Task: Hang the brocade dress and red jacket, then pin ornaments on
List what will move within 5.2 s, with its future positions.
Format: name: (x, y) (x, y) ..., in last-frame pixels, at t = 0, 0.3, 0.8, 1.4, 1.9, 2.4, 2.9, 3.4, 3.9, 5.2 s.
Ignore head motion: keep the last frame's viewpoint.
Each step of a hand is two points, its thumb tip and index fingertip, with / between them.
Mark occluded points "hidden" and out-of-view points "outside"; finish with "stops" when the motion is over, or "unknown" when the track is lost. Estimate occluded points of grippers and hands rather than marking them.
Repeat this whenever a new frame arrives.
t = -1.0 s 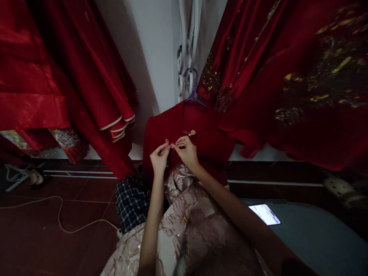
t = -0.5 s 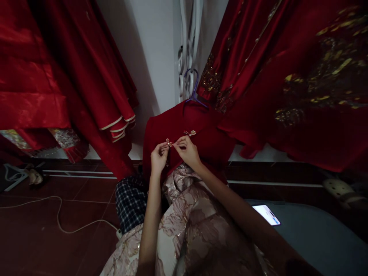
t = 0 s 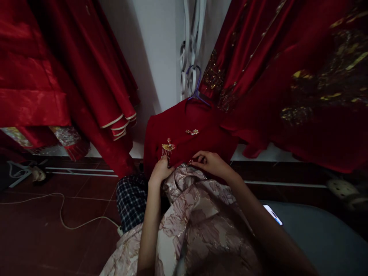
gold fan-shaped tassel brooch: (168, 147) (168, 147) (168, 147) (168, 147) (168, 147) (168, 147) (168, 147) (168, 147) (168, 145) (165, 162)
small gold flower ornament: (190, 162) (190, 163) (188, 167) (179, 165) (180, 165) (180, 164) (182, 164) (182, 165) (189, 168) hidden
left hand: (173, 168)/(171, 161) (168, 162)/(167, 158) (174, 170)/(176, 164) (178, 170)/(177, 167) (178, 169)/(178, 168) (169, 166)/(170, 163) (177, 166)/(177, 165) (179, 168)/(179, 166) (172, 145)/(175, 145) (196, 132)/(193, 129)
right hand: (194, 164)/(194, 160) (189, 166)/(193, 162) (194, 167)/(197, 163) (182, 164)/(183, 163) (182, 165)/(182, 164) (200, 149)/(199, 147) (189, 161)/(190, 158) (184, 168)/(185, 165) (193, 170)/(191, 167) (211, 178)/(209, 175)

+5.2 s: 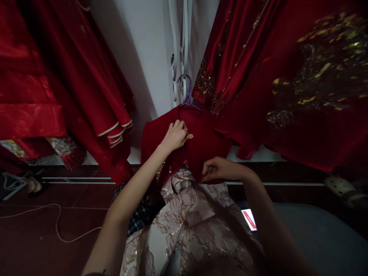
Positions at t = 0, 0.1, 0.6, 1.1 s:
left hand: (189, 137)/(187, 134) (190, 137)/(189, 135) (188, 137)/(194, 137) (187, 137)/(194, 134)
right hand: (206, 182)/(203, 178) (203, 174)/(201, 173) (189, 119)/(186, 117) (182, 118)/(191, 112)

